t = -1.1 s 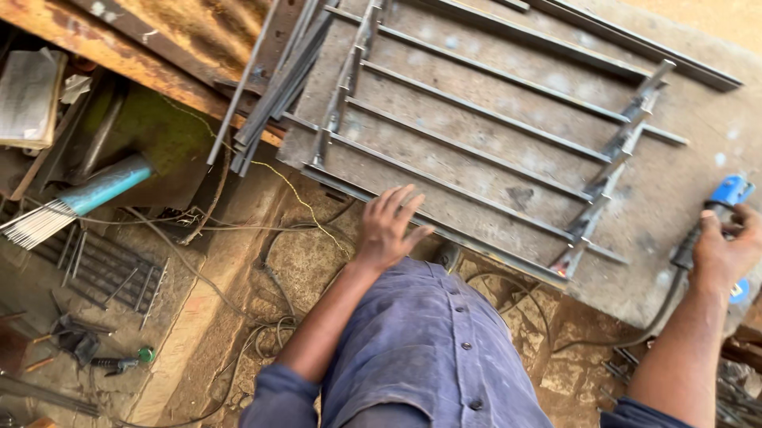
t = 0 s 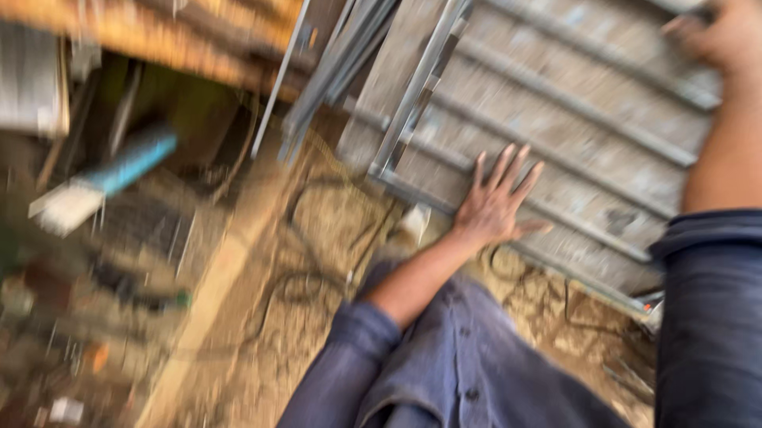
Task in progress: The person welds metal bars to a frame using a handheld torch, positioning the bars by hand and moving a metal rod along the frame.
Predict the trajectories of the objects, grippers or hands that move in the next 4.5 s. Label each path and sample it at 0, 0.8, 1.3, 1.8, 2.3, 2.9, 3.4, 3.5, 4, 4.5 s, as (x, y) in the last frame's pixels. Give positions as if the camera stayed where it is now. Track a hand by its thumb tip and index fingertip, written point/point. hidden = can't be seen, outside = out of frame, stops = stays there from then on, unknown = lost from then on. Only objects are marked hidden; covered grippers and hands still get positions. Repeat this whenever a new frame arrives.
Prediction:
welded metal frame with parallel bars: (560, 125) (604, 153) (658, 188) (629, 242) (650, 234) (587, 223) (617, 301) (617, 313) outside outside
left hand: (547, 230)/(536, 163) (547, 217)/(542, 158) (576, 210)/(535, 135) (602, 157)/(485, 137) (585, 138)/(473, 135) (575, 215)/(517, 133) (559, 185)/(538, 142) (556, 191)/(545, 147) (614, 283)/(577, 173) outside/(678, 381)

